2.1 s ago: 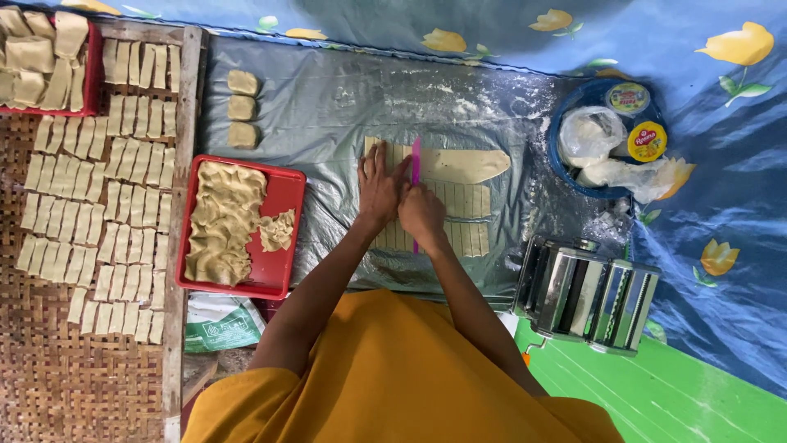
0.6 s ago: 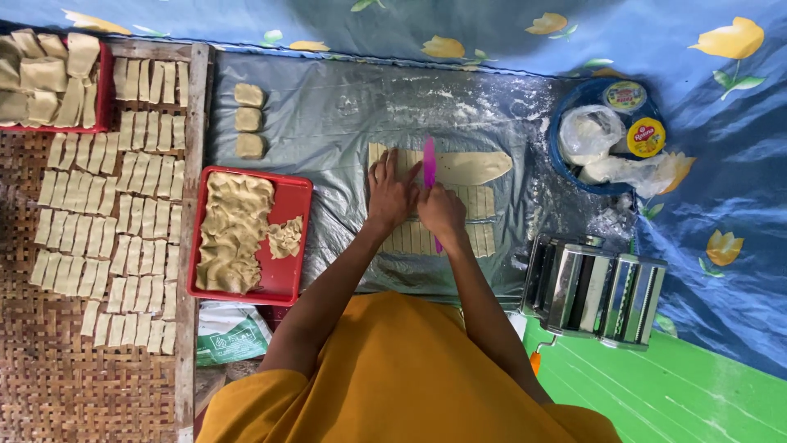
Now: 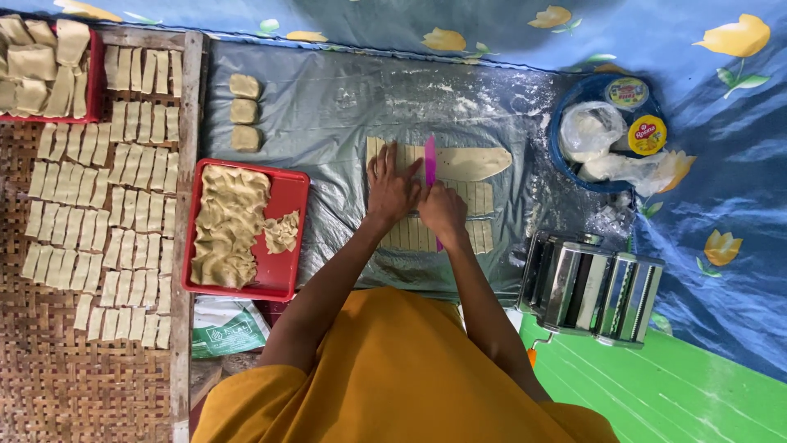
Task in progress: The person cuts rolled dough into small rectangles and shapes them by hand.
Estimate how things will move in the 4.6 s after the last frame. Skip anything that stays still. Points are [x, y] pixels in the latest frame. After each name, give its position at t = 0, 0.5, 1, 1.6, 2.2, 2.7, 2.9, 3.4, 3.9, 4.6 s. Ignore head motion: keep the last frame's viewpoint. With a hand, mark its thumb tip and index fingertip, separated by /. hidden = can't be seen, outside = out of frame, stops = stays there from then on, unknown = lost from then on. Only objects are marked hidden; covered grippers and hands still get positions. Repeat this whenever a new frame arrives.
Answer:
pink plastic spatula: [430, 171] [429, 176] [432, 194] [433, 167] [439, 168] [438, 173] [437, 186] [440, 194] [438, 170] [434, 194]
right hand: [425, 187]/[433, 193] [422, 192]/[429, 201] [427, 213]/[433, 222] [425, 184]/[434, 188] [434, 186]/[441, 193] [430, 193]/[438, 198] [433, 205]/[438, 208] [434, 212]/[442, 218] [432, 190]/[438, 194] [430, 211]/[438, 217]

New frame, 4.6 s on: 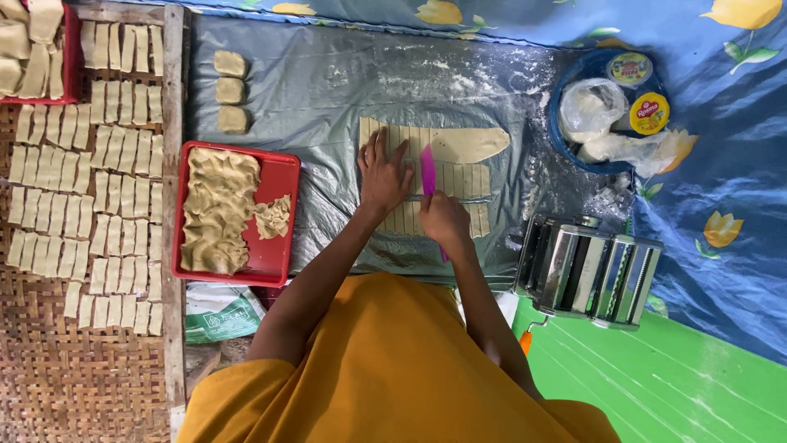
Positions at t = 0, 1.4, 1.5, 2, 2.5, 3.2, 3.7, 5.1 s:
pink plastic spatula: [429, 180] [445, 156] [445, 156] [443, 155] [441, 154] [443, 180] [446, 176] [451, 157]
left hand: [410, 168]/[404, 140] [432, 175]/[432, 150] [431, 174]/[432, 150] [431, 175]/[434, 150] [433, 174]/[432, 151] [431, 175]/[431, 151] [428, 172]/[427, 147] [438, 178]/[442, 154]
right hand: [425, 196]/[433, 203] [440, 173]/[448, 180] [440, 173]/[448, 180] [439, 171]/[447, 176] [433, 174]/[441, 177] [437, 198]/[443, 204] [439, 196]/[447, 199] [445, 174]/[454, 180]

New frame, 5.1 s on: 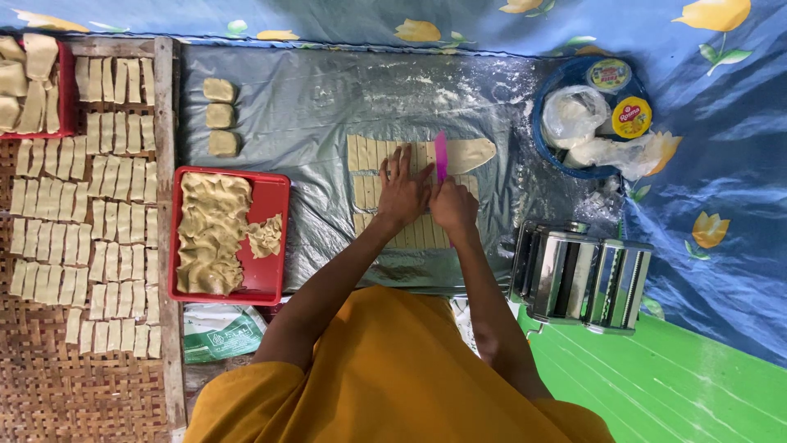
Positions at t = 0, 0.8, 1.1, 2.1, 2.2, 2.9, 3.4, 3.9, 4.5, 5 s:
pink plastic spatula: [441, 165] [444, 177] [441, 183] [458, 158] [463, 164] [457, 160] [459, 164] [458, 165] [457, 164] [457, 176]
left hand: [428, 187]/[432, 163] [420, 184]/[416, 160] [411, 186]/[405, 163] [417, 215]/[416, 196] [423, 214]/[423, 196] [446, 202]/[446, 183] [443, 198]/[442, 178] [441, 197]/[441, 179] [443, 196]/[442, 179] [431, 187]/[431, 172]
right hand: [436, 183]/[446, 187] [438, 198]/[446, 199] [434, 202]/[442, 207] [453, 174]/[458, 180] [458, 182]/[463, 189] [456, 179]/[461, 180] [456, 185]/[464, 187] [458, 184]/[463, 186] [453, 185]/[460, 187] [454, 197]/[460, 201]

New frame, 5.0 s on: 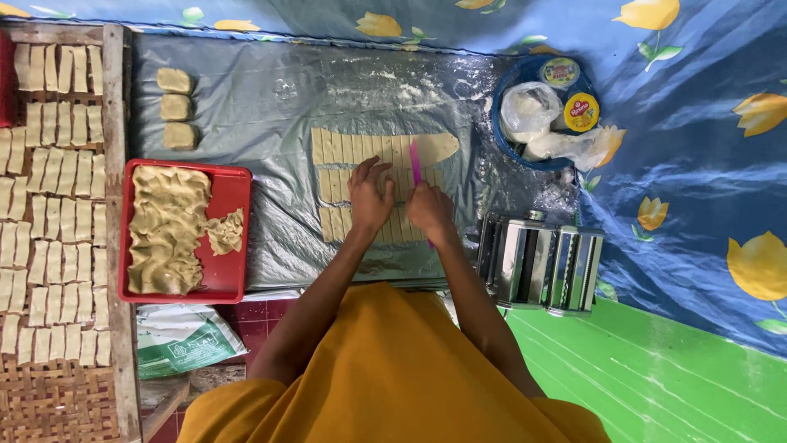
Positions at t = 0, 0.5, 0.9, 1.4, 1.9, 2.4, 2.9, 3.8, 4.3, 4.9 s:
pink plastic spatula: [416, 170] [421, 180] [420, 168] [418, 150] [427, 156] [424, 156] [430, 165] [430, 164] [434, 153] [430, 157]
left hand: [389, 180]/[389, 165] [387, 181]/[387, 167] [385, 182]/[386, 167] [395, 190]/[398, 177] [413, 178]/[416, 154] [416, 178]/[415, 155] [409, 177]/[405, 158] [406, 176]/[401, 155] [417, 177]/[422, 154] [426, 178]/[423, 155]
right hand: [412, 190]/[420, 195] [418, 199]/[424, 204] [417, 185]/[424, 189] [417, 169]/[421, 175] [426, 176]/[432, 180] [423, 178]/[428, 182] [427, 187]/[433, 193] [428, 184]/[435, 188] [434, 172]/[438, 176] [429, 179]/[435, 183]

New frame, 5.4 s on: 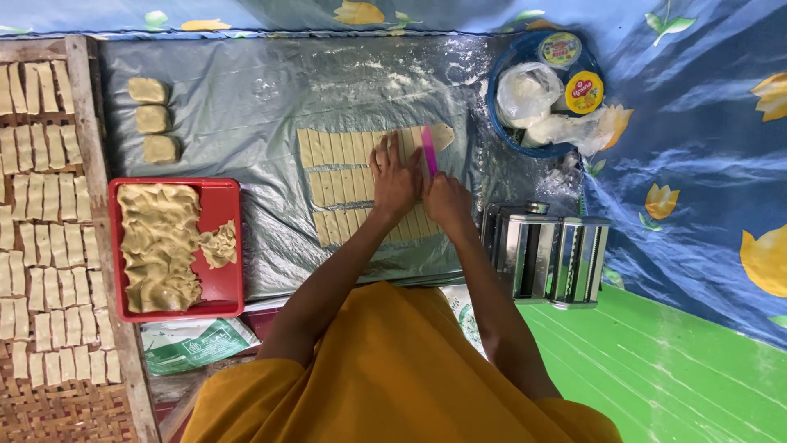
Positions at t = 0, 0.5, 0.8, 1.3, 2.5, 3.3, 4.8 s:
pink plastic spatula: [430, 158] [435, 174] [436, 175] [426, 148] [436, 149] [433, 146] [450, 143]
right hand: [426, 178]/[436, 186] [435, 195]/[442, 201] [435, 198]/[446, 202] [425, 168]/[434, 171] [437, 171]/[444, 171] [433, 171]/[441, 170] [453, 165]/[457, 166]

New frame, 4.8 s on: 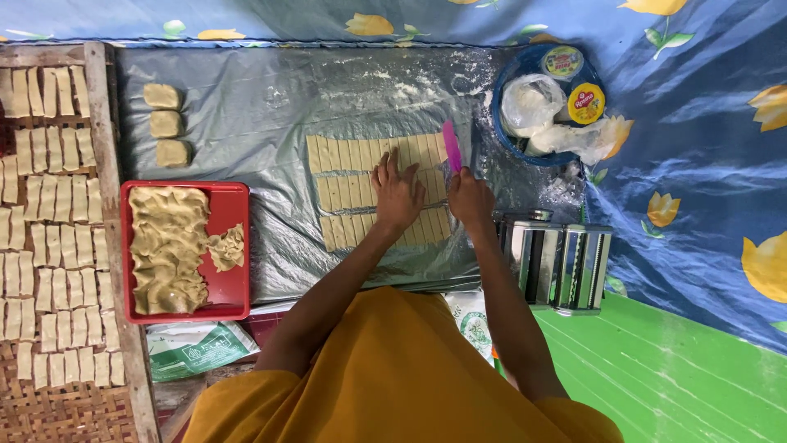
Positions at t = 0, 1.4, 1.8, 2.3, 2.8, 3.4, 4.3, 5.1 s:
pink plastic spatula: [453, 153] [450, 175] [463, 185] [459, 202] [457, 201] [479, 191] [482, 196] [304, 246]
small rounded dough scrap: [449, 142] [449, 142] [430, 124] [411, 104] [444, 101] [433, 124] [416, 158] hidden
left hand: [419, 185]/[414, 164] [432, 177]/[429, 158] [424, 147]/[424, 123] [419, 134]/[418, 124] [410, 106]/[420, 100] [412, 155]/[411, 139] [387, 154]/[392, 158] [204, 241]/[212, 228]
right hand: [455, 175]/[459, 176] [450, 197]/[455, 200] [457, 215]/[455, 221] [458, 228]/[453, 233] [457, 228]/[449, 233] [471, 219]/[461, 226] [474, 224]/[463, 231] [313, 273]/[321, 266]

